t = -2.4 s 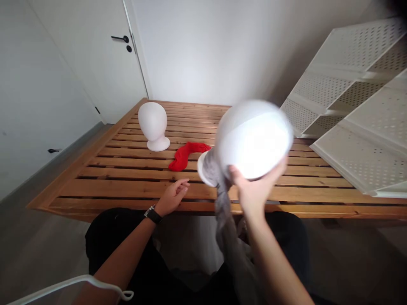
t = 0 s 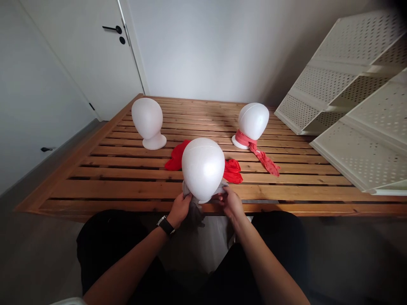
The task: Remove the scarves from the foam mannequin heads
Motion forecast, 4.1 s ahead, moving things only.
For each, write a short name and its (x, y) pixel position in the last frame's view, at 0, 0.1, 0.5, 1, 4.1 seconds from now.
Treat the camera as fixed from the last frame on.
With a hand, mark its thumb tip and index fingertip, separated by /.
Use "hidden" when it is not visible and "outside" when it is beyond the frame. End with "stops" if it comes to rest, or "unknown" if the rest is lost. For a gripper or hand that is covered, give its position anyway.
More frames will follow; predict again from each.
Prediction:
white foam mannequin head: (203, 169) (208, 168) (209, 172) (208, 174) (200, 180)
grey patterned scarf: (196, 209) (194, 206) (195, 210) (198, 210) (232, 162)

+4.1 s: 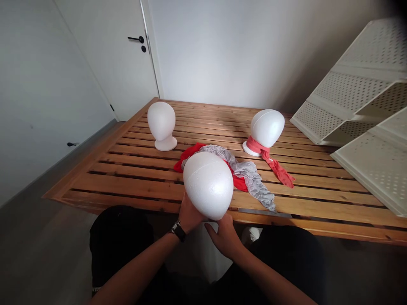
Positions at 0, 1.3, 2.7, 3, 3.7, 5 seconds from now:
white foam mannequin head: (208, 185) (148, 143) stops
white foam mannequin head: (266, 130) (266, 130) (303, 118) (256, 156) (205, 172) (209, 170)
coral pink scarf: (266, 156) (266, 156) (284, 154) (240, 190) (217, 211) (199, 214)
left hand: (211, 208)/(205, 192) (157, 163)/(147, 153) (163, 184)/(166, 181) (214, 211)/(217, 209) (205, 199)/(207, 212) (207, 199)/(209, 203)
right hand: (208, 225)/(206, 216) (215, 216)/(212, 210) (290, 156)/(287, 159) (246, 194)/(244, 202) (208, 206)/(209, 195) (207, 202)/(207, 206)

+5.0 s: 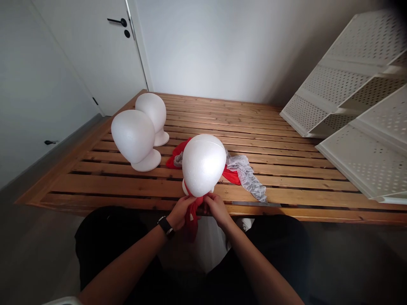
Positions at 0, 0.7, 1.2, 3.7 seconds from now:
white foam mannequin head: (203, 164) (203, 164) (217, 171) (90, 175)
coral pink scarf: (193, 210) (193, 209) (189, 194) (218, 149)
left hand: (201, 194)/(203, 199) (202, 197)/(199, 202) (189, 193)/(190, 197) (125, 198)/(110, 190)
right hand: (201, 197)/(202, 202) (198, 196)/(200, 203) (228, 177)/(230, 187) (201, 216)/(194, 194)

